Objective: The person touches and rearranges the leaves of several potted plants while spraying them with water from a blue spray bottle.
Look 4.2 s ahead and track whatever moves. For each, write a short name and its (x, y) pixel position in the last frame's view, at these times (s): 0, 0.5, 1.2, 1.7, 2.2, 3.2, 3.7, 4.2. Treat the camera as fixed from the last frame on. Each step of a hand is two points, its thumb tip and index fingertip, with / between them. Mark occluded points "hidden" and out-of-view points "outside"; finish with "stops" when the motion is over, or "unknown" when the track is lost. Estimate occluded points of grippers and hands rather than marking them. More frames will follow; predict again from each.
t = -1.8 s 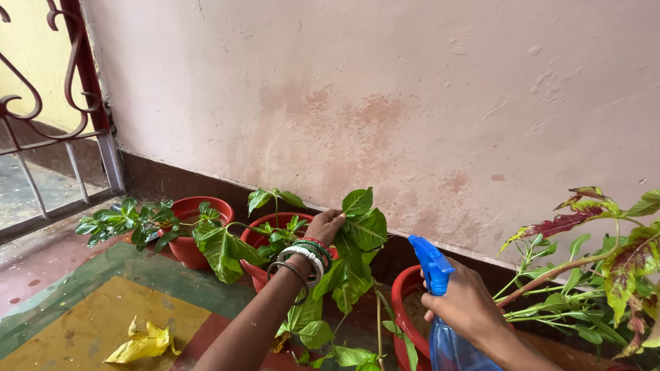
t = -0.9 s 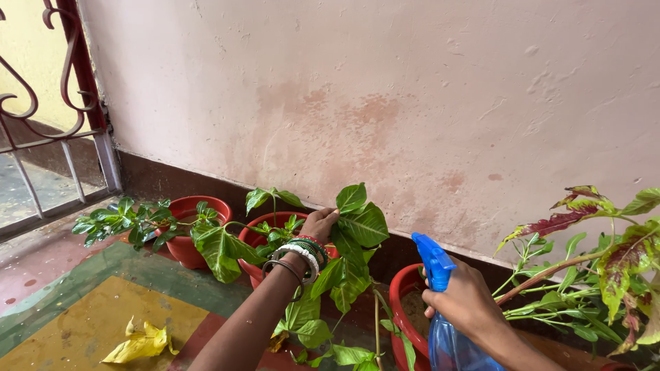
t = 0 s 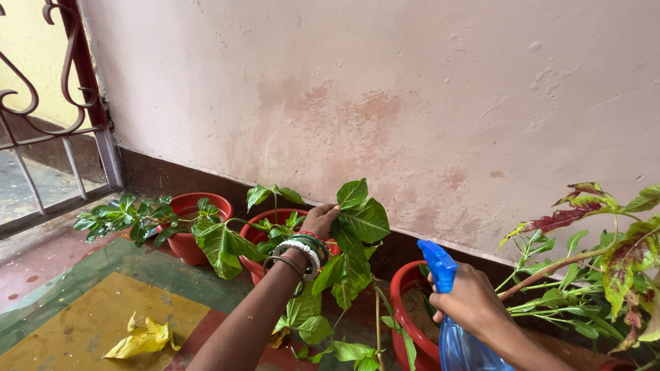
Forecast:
blue spray bottle: (453, 311) (444, 312) (438, 310) (437, 310) (443, 309) (449, 310) (446, 312) (442, 313)
right hand: (432, 297)/(434, 288) (423, 304)/(423, 289) (417, 299)/(419, 285) (414, 300)/(417, 285) (420, 295)/(424, 282) (426, 297)/(430, 282) (424, 300)/(427, 285) (421, 300)/(425, 288)

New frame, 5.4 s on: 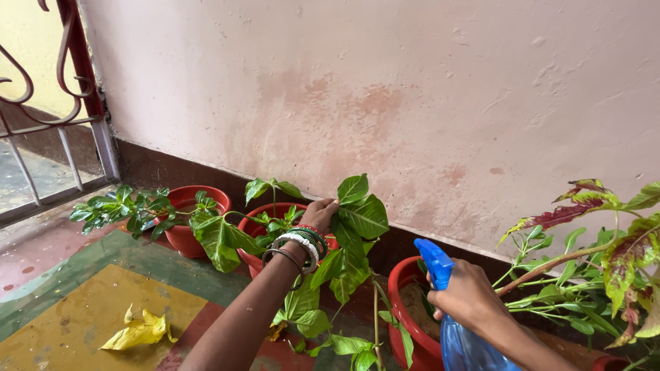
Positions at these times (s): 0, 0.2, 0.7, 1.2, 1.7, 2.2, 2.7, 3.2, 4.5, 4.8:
blue spray bottle: (452, 310) (453, 310) (438, 312) (437, 311) (435, 313) (433, 315) (432, 316) (431, 317) (437, 313) (436, 310)
right hand: (435, 296)/(435, 286) (435, 297)/(436, 287) (417, 303)/(418, 287) (414, 301)/(415, 281) (413, 305)/(413, 284) (411, 308)/(409, 287) (410, 307)/(409, 287) (412, 309)/(409, 292) (413, 302)/(419, 287) (411, 299)/(415, 283)

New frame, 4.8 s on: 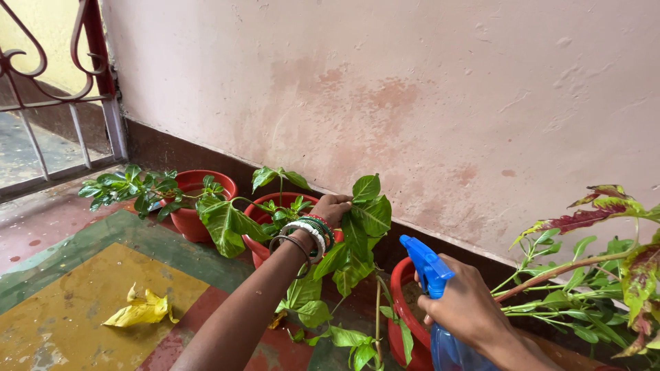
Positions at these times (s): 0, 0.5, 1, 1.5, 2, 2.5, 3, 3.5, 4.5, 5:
blue spray bottle: (442, 309) (439, 309) (443, 302) (444, 298) (446, 295) (443, 293) (435, 281) (417, 268) (420, 259) (424, 259)
broad-leaved green plant: (361, 229) (360, 230) (355, 221) (350, 224) (354, 239) (356, 242) (330, 207) (325, 197) (340, 206) (342, 207)
left hand: (351, 205)/(355, 201) (346, 187)/(354, 201) (340, 199)/(346, 188) (328, 203)/(338, 194) (333, 214)/(343, 207) (356, 217)/(359, 206) (307, 187)/(308, 182) (308, 188)/(322, 199) (326, 203)/(333, 215) (326, 204)/(334, 216)
right hand: (418, 296)/(423, 281) (417, 299)/(422, 285) (421, 302)/(424, 286) (425, 305)/(427, 287) (428, 309)/(427, 285) (428, 313)/(425, 286) (424, 303)/(420, 280) (404, 286)/(405, 266) (401, 282)/(402, 258) (402, 280)/(403, 252)

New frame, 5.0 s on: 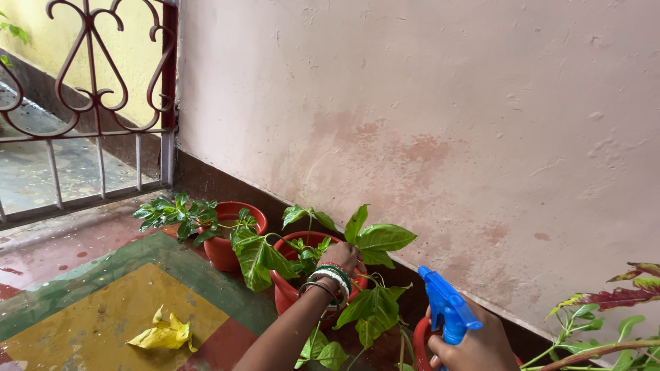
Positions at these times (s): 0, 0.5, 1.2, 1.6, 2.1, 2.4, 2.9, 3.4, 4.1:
blue spray bottle: (452, 316) (450, 320) (463, 327) (467, 328) (463, 324) (457, 326) (458, 328) (457, 332) (456, 338)
broad-leaved green plant: (369, 251) (370, 252) (361, 248) (361, 246) stops
right hand: (428, 335)/(430, 306) (428, 338)/(429, 309) (444, 329)/(449, 318) (449, 334)/(453, 323) (444, 334)/(450, 322) (437, 338)/(440, 322) (437, 340)/(441, 321) (438, 346)/(443, 328) (441, 349)/(447, 338)

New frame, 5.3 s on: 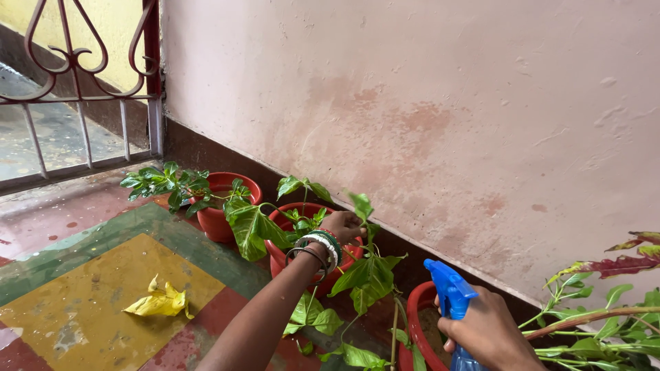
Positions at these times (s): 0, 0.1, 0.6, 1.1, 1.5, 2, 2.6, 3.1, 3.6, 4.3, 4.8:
blue spray bottle: (458, 315) (458, 318) (466, 334) (468, 340) (463, 337) (459, 336) (454, 337) (451, 337) (450, 338) (446, 340) (443, 341)
broad-leaved green plant: (367, 253) (368, 254) (372, 269) (373, 265) (372, 256) stops
left hand: (364, 231)/(360, 225) (362, 237)/(361, 228) (366, 244)/(360, 241) (371, 236)/(375, 246) (364, 220)/(371, 231) stops
right hand: (440, 322)/(443, 310) (440, 323)/(443, 311) (445, 326)/(446, 315) (443, 333)/(446, 321) (443, 333)/(447, 324) (438, 330)/(442, 320) (431, 333)/(436, 321) (429, 330)/(433, 317) (426, 327)/(431, 318) (422, 330)/(427, 319) (420, 336)/(424, 328)

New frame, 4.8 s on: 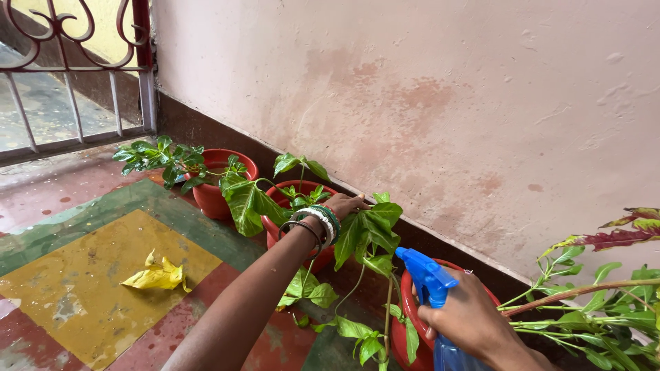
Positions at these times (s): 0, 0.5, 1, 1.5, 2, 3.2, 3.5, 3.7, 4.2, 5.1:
blue spray bottle: (439, 314) (434, 317) (434, 317) (443, 315) (444, 318) (464, 319) stops
right hand: (417, 310)/(421, 302) (416, 316)/(423, 310) (414, 311)/(424, 310) (419, 308)/(424, 298) (423, 311)/(427, 309) (439, 302)/(446, 295) (447, 305)/(458, 308) (448, 305)/(457, 309) (441, 294)/(448, 288) (440, 298)/(447, 296)

